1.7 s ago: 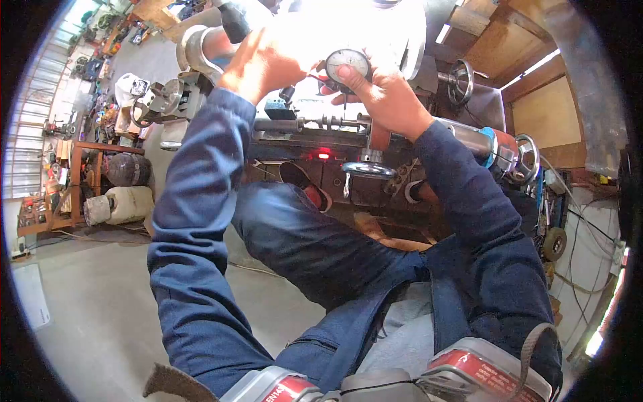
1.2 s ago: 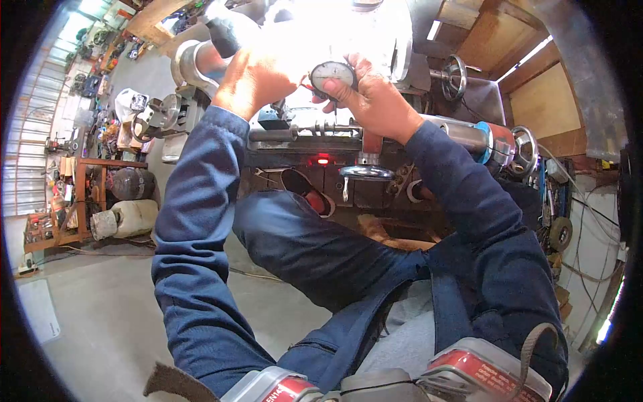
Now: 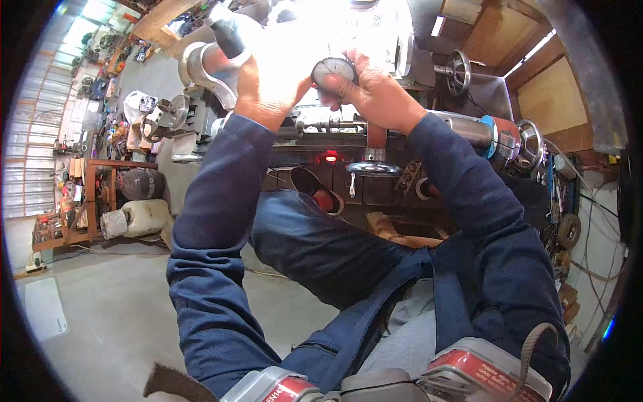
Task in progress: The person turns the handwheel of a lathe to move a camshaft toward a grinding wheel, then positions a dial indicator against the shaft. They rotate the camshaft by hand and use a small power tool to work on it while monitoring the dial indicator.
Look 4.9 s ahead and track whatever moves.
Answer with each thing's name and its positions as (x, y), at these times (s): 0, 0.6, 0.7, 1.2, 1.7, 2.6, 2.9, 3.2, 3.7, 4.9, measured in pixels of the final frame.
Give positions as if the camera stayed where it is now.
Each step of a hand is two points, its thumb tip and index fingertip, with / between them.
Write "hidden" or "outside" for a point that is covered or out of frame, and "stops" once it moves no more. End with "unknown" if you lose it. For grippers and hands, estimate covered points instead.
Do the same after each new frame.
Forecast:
left hand: (312, 58)/(309, 46) (299, 64)/(303, 55) (297, 66)/(300, 58) (293, 67)/(284, 61) (296, 70)/(291, 63) (305, 63)/(306, 54) (306, 68)/(300, 59) (293, 55)/(285, 52) (265, 89)/(285, 91) (264, 90)/(281, 91)
right hand: (328, 81)/(334, 65) (328, 82)/(332, 68) (329, 81)/(331, 68) (329, 82)/(332, 74) (330, 77)/(331, 72) (328, 81)/(331, 66) (328, 80)/(331, 71) (328, 93)/(343, 90) (341, 101)/(340, 87) (333, 85)/(340, 69)

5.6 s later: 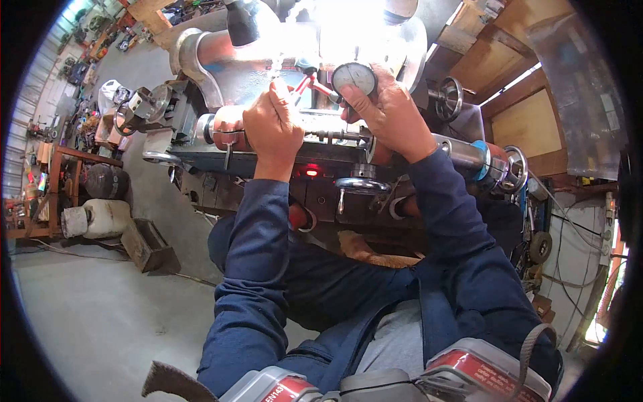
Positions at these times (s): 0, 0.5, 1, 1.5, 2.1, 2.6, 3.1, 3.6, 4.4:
left hand: (275, 85)/(288, 92) (276, 84)/(287, 90) (276, 85)/(285, 90) (276, 87)/(286, 89) (336, 103)/(310, 70) (363, 97)/(340, 59) (376, 96)/(326, 50) (221, 152)/(216, 146) (357, 151)/(359, 156)
right hand: (345, 92)/(353, 82) (350, 113)/(360, 82) (354, 108)/(363, 95) (356, 109)/(363, 90) (510, 182)/(510, 178) (527, 159)/(524, 158) (528, 180)/(524, 177) (528, 166)/(525, 164) (510, 155)/(511, 146)

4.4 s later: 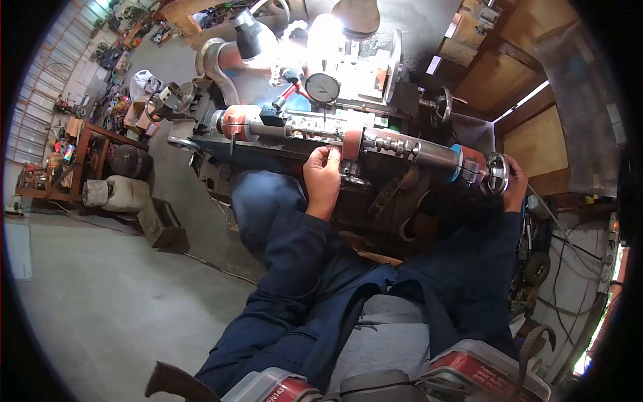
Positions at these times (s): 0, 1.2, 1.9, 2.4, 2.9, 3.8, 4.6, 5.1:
small black and blue power tool: hidden hidden hidden hidden (489, 202) (528, 181) (509, 126) (389, 111)
left hand: (336, 148)/(339, 153) (369, 156)/(372, 161) (384, 212)/(381, 217) (412, 235)/(420, 227) (399, 189)/(403, 182) (329, 142)/(331, 142) (334, 144)/(337, 141) (339, 143)/(337, 136)
right hand: (501, 164)/(502, 155) (511, 175)/(509, 171) (515, 257)/(517, 257) (521, 264)/(528, 264) (478, 198)/(486, 180) (516, 170)/(514, 172) (514, 115)/(515, 99) (379, 111)/(392, 90)

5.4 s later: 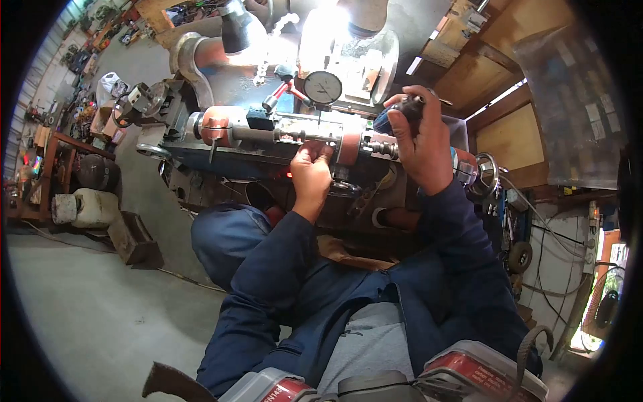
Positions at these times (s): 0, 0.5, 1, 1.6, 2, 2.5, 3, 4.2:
small black and blue power tool: (400, 113) (396, 115) (512, 183) (502, 200) (511, 180) (524, 143) (389, 110) (389, 106)
left hand: (331, 147)/(328, 141) (326, 147)/(320, 144) (330, 149)/(333, 161) (315, 150)/(316, 151) (327, 148)/(320, 143) (329, 151)/(327, 145) (328, 152)/(326, 150) (330, 151)/(332, 154)
right hand: (392, 113)/(407, 90) (394, 112)/(405, 91) (507, 180)/(508, 165) (491, 196)/(494, 193) (505, 168)/(506, 169) (539, 135)/(537, 117) (378, 110)/(384, 93) (385, 98)/(394, 84)

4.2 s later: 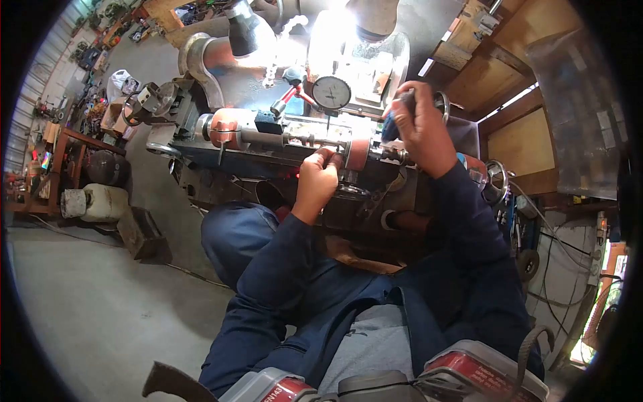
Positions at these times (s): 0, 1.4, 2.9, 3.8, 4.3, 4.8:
small black and blue power tool: (399, 113) (502, 210) (476, 137) (442, 115) (513, 201) hidden
left hand: (339, 155)/(341, 158) (320, 152)/(324, 152) (340, 156)/(339, 157) (340, 154)/(340, 153) (337, 159)/(342, 169) (330, 158)/(337, 162)
right hand: (395, 104)/(404, 89) (497, 204)/(495, 200) (471, 136)/(491, 102) (434, 104)/(458, 76) (512, 196)/(510, 187) (498, 183)/(503, 171)

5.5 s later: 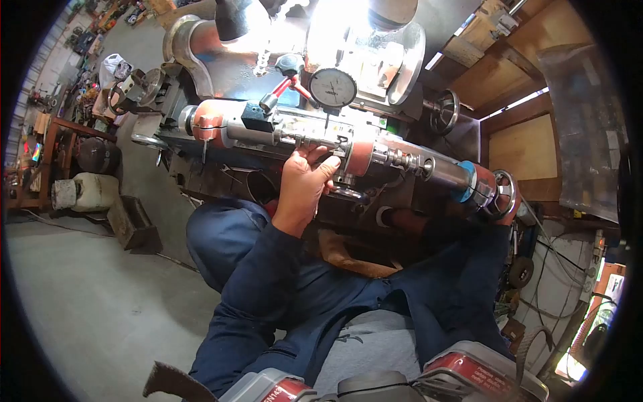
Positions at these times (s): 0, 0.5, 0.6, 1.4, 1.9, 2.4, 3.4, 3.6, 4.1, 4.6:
chrome handwheel: (503, 195) (502, 198) (501, 198) (500, 192) (513, 210) (504, 193) (503, 195) (500, 193) stops
small black and blue power tool: hidden hidden hidden hidden (449, 258) (309, 157) (330, 164) (307, 172) (306, 171) (298, 166)
left hand: (336, 157)/(326, 144) (324, 154)/(318, 149) (318, 151)/(315, 147) (417, 219)/(410, 216) (444, 275)/(459, 224) (328, 163)/(299, 142) (347, 167)/(320, 152) (331, 174)/(294, 163) (331, 178)/(290, 164) (319, 169)/(286, 147)
right hand: (502, 180)/(505, 173) (501, 182)/(503, 177) (497, 187)/(499, 181) (494, 197)/(490, 195) (465, 248)/(457, 228) (510, 185)/(513, 177) (527, 204)/(524, 187) (503, 213)/(498, 209) (514, 174)/(505, 175) (494, 202)/(489, 199)

